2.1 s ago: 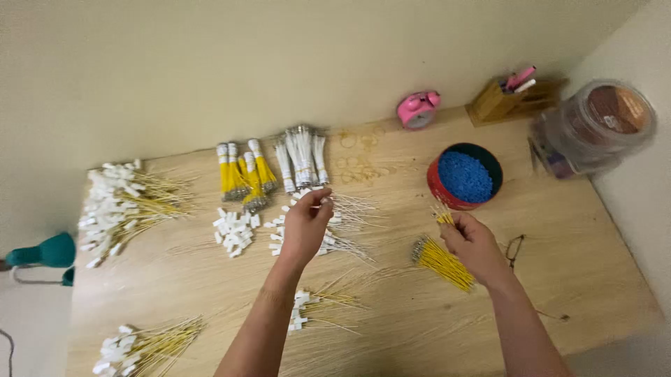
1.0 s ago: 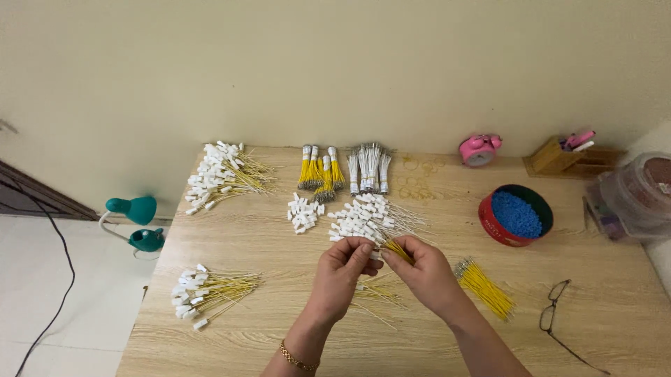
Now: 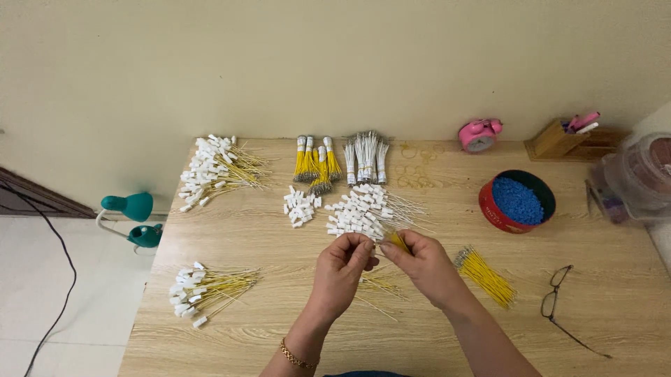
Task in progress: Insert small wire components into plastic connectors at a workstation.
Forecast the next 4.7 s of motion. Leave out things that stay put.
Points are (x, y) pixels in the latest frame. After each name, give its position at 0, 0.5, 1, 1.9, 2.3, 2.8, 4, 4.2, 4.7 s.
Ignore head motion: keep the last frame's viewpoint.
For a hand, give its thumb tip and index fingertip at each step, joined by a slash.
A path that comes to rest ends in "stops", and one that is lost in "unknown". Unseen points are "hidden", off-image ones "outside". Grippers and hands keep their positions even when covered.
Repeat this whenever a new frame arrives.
small bunch of yellow wires: (397, 241) (405, 244) (404, 247) (401, 246) (389, 248) (435, 240) (422, 224) (409, 229) (400, 233)
white connector with wire: (375, 249) (371, 246) (369, 246) (369, 251) (372, 251) (351, 271) hidden hidden hidden
white connector with wire: hidden hidden hidden hidden hidden hidden (386, 220) (381, 228) (376, 240)
left hand: (367, 243)/(372, 248) (360, 242)/(371, 234) (356, 246)/(364, 233) (358, 247)/(361, 237) (360, 249)/(364, 244) (344, 270)/(345, 267) (385, 223)/(384, 216) (380, 231)/(380, 227) (370, 238)/(374, 238)
right hand: (386, 249)/(383, 247) (392, 249)/(392, 242) (392, 253)/(396, 247) (388, 253)/(393, 256) (383, 253)/(384, 248) (431, 239)/(421, 241) (409, 229)/(410, 225) (397, 235)/(398, 230) (385, 243)/(385, 242)

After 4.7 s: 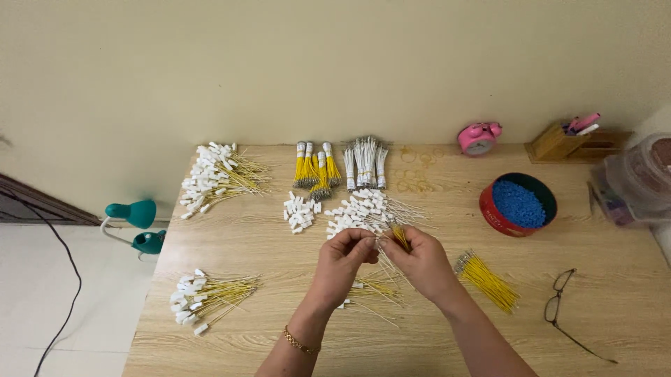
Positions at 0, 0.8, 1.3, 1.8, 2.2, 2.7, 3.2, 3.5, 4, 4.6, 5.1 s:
small bunch of yellow wires: (399, 235) (400, 244) (394, 244) (404, 253) (437, 260) (449, 239) (386, 247) (387, 230) (407, 227) (397, 245) (396, 245)
white connector with wire: (375, 242) (369, 243) (375, 250) (344, 274) (354, 279) hidden hidden hidden hidden hidden hidden
white connector with wire: hidden hidden hidden hidden hidden hidden hidden (358, 212) (366, 228) (362, 246) (363, 248)
left hand: (369, 240)/(373, 240) (355, 236)/(363, 235) (362, 243)/(369, 244) (360, 269)/(360, 267) (354, 280)/(351, 278) (361, 265)/(362, 257) (363, 226)/(367, 226) (363, 213)/(362, 210) (365, 232)/(366, 228) (356, 248)/(356, 236) (356, 250)/(355, 238)
right hand: (384, 244)/(384, 243) (389, 252)/(394, 243) (385, 251)/(394, 252) (396, 252)/(393, 266) (435, 248)/(426, 245) (444, 233)/(437, 235) (381, 251)/(382, 257) (381, 232)/(378, 236) (393, 234)/(389, 233) (381, 249)/(381, 242) (386, 251)/(387, 244)

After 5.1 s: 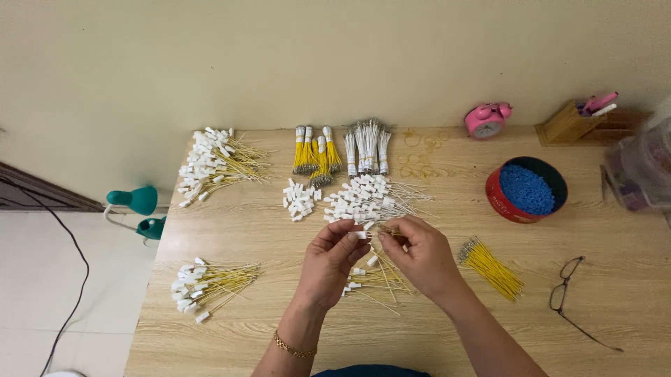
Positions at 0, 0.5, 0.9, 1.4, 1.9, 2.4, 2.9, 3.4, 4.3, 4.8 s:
small bunch of yellow wires: (392, 231) (390, 238) (383, 236) (400, 228) (384, 239) (383, 256) (376, 257) (367, 261) (405, 234) (391, 237)
white connector with wire: (360, 235) (366, 240) (367, 241) (339, 277) hidden hidden hidden hidden hidden hidden
left hand: (352, 236)/(352, 224) (357, 238)/(357, 231) (358, 241)/(359, 235) (351, 277)/(349, 274) (371, 257)/(365, 252) (362, 258)/(365, 245) (351, 262)/(356, 247) (357, 275)/(344, 242) (340, 226)/(336, 219) (343, 225)/(341, 219)
right hand: (382, 238)/(383, 230) (378, 243)/(380, 238) (377, 241)/(386, 241) (397, 221)/(396, 232) (374, 240)/(383, 242) (379, 260)/(376, 257) (372, 267)/(372, 262) (365, 269)/(367, 263) (406, 241)/(395, 240) (390, 243)/(390, 253)

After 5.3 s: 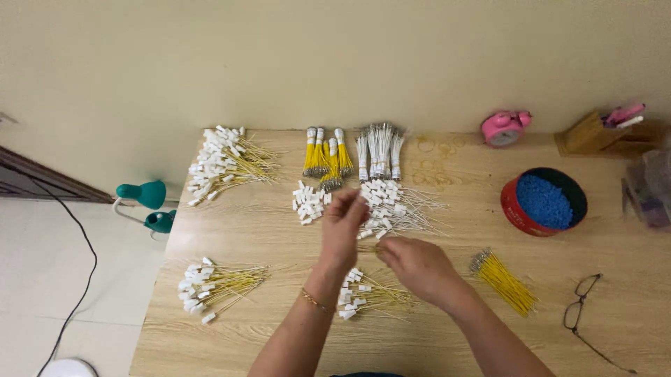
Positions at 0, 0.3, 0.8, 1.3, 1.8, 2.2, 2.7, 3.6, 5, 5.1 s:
small bunch of yellow wires: (382, 246) (396, 236) (399, 244) (405, 245) (408, 248) (408, 248) (409, 250) (392, 256) (434, 229) (429, 230)
white connector with wire: (359, 196) (346, 216) (373, 243) (373, 247) (371, 246) (374, 249) (375, 254) (375, 264) hidden hidden
left hand: (360, 200)/(359, 194) (348, 223)/(350, 217) (369, 246)/(371, 246) (369, 247)/(372, 244) (359, 243)/(368, 239) (364, 248)/(372, 241) (363, 251)/(373, 245) (367, 263)/(373, 260) (384, 227)/(383, 221) (383, 230)/(386, 221)
right hand: (381, 253)/(386, 255) (390, 245)/(388, 252) (387, 252)/(386, 252) (389, 252)/(386, 248) (394, 254)/(396, 246) (396, 254)/(398, 246) (392, 256)/(394, 253) (384, 261)/(392, 267) (420, 233)/(415, 230) (413, 234)/(412, 230)

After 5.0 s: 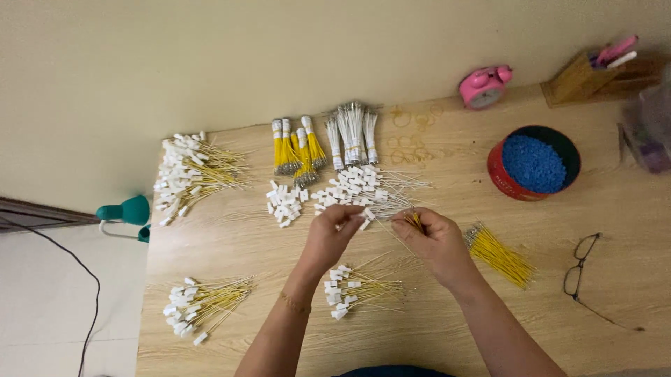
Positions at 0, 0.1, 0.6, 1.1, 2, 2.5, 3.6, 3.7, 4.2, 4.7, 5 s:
small bunch of yellow wires: (414, 220) (406, 225) (378, 263) (382, 264) (399, 241) (418, 230) (381, 255) (381, 258) (380, 265) (376, 265) (364, 261)
white connector with wire: (364, 214) (361, 221) (343, 264) (346, 268) (340, 271) hidden hidden hidden hidden hidden hidden
white connector with wire: hidden hidden hidden hidden hidden (340, 219) (348, 261) (350, 268) (348, 273) (353, 269) (353, 270)
left hand: (362, 221)/(362, 213) (358, 229)/(362, 217) (331, 264)/(342, 255) (333, 268)/(343, 257) (346, 269)/(347, 266) (343, 223)/(339, 214) (344, 264)/(347, 262) (341, 267)/(348, 266) (332, 270)/(341, 261) (337, 264)/(346, 261) (341, 265)/(348, 264)
right hand: (398, 228)/(393, 223) (388, 233)/(387, 227) (364, 277)/(366, 263) (365, 277)/(368, 272) (394, 242)/(389, 243) (407, 233)/(407, 239) (363, 268)/(363, 262) (363, 269)/(362, 263) (361, 281)/(367, 277) (363, 273)/(368, 271) (360, 272)/(367, 270)

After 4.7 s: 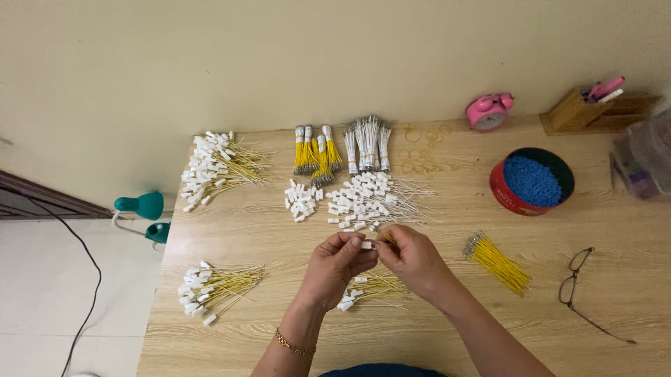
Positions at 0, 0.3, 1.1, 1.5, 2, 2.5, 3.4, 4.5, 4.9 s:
small bunch of yellow wires: (389, 240) (375, 243) (408, 234) (416, 222) (393, 234) (389, 237) (390, 231) (388, 242) (369, 246)
white connector with wire: hidden hidden (379, 200) (383, 208) (369, 228) (364, 232) (366, 237) (359, 244) (358, 249)
left hand: (354, 240)/(361, 238) (353, 247)/(360, 247) (375, 210)/(381, 207) (383, 212)/(382, 207) (367, 236)/(368, 235) (359, 234)/(359, 239) (363, 240)/(367, 238) (347, 239)/(353, 236) (347, 245)/(352, 245)
right hand: (377, 246)/(381, 245) (371, 253)/(376, 252) (403, 241)/(401, 231) (402, 226)/(404, 228) (379, 240)/(380, 239) (372, 239)/(373, 239) (376, 239)/(372, 240) (374, 248)/(372, 243) (367, 253)/(372, 246)

